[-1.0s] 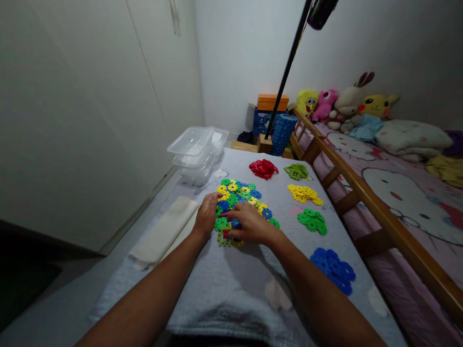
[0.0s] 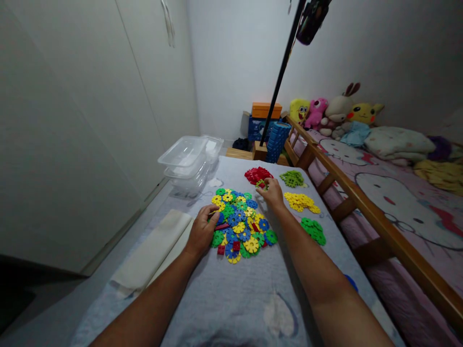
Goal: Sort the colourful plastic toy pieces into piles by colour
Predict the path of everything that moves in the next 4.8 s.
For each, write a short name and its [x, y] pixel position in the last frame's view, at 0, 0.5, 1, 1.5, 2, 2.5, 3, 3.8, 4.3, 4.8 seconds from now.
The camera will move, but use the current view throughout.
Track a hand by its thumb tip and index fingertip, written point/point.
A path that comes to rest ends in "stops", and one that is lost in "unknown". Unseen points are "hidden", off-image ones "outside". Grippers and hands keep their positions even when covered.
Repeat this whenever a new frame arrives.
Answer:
light green fence-shaped toy piece: [263, 184] [258, 172] [291, 175] [290, 179] [291, 182] [289, 180] hidden hidden hidden hidden
small red plastic block: [236, 247] [236, 247] [236, 247] [236, 247] [236, 247] [236, 247] [236, 247] hidden hidden [257, 189]
left hand: [217, 213]/[219, 209] [218, 214]/[219, 209] [220, 215]/[220, 210] [220, 215]/[220, 210] [220, 216]/[220, 210] [220, 216]/[220, 210] [220, 216]/[220, 210] [214, 214]/[218, 209] [223, 223]/[222, 214] [223, 223]/[223, 216]
right hand: [257, 189]/[262, 181] [257, 175]/[258, 168] [288, 177]/[293, 172] [294, 181]/[292, 176] [298, 187]/[292, 185] [290, 185]/[287, 184] unknown

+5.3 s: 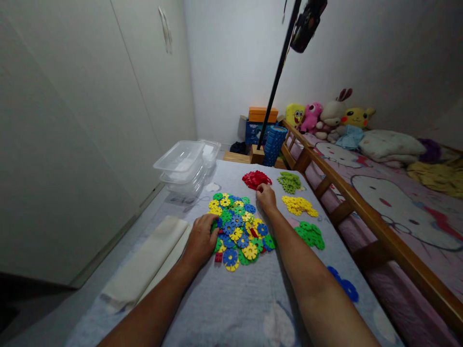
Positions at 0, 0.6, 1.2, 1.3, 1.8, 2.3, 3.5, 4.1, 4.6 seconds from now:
narrow red plastic piece: [254, 232] [254, 232] hidden hidden hidden [256, 231] [260, 181] hidden hidden
left hand: [217, 228]/[221, 219] [214, 228]/[219, 218] [216, 225]/[214, 212] [217, 226]/[214, 211] [222, 230]/[219, 213] [221, 230]/[219, 214] stops
right hand: [259, 192]/[255, 191] [260, 190]/[257, 187] [220, 204]/[218, 197] [221, 207]/[217, 199] [247, 213]/[241, 209] [256, 234]/[255, 231] [260, 184]/[260, 183] [262, 190]/[262, 188] [249, 212]/[244, 209]

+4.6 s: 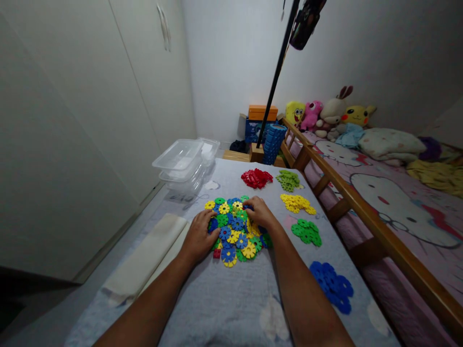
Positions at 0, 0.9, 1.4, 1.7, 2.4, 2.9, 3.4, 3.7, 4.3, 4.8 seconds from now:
red plastic toy piece: hidden [244, 214] [246, 211] [245, 214] [260, 180] [254, 174] hidden hidden hidden hidden
left hand: [217, 228]/[218, 215] [218, 228]/[218, 215] [218, 228]/[218, 215] [218, 228]/[218, 216] [218, 227]/[219, 216] [218, 228]/[219, 216] [216, 222]/[218, 215] [205, 212]/[212, 208] stops
right hand: [248, 210]/[242, 207] [248, 215]/[249, 210] [251, 216]/[242, 210] [250, 215]/[245, 212] [258, 184]/[259, 182] [255, 175]/[256, 174] [252, 191]/[251, 190] [224, 238]/[221, 231] [218, 240]/[218, 233] [218, 225]/[219, 224]

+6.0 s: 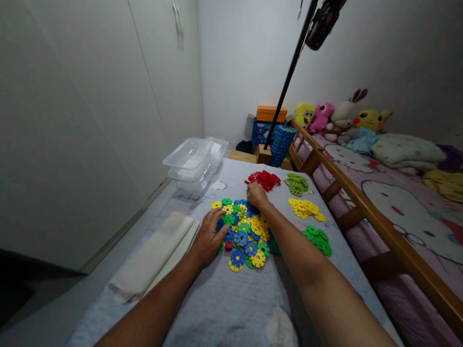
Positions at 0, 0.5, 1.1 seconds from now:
small red square block: [229, 246] [229, 246] [258, 206]
right hand: [251, 192]/[247, 191] [233, 237]/[232, 234] [256, 208]/[258, 206]

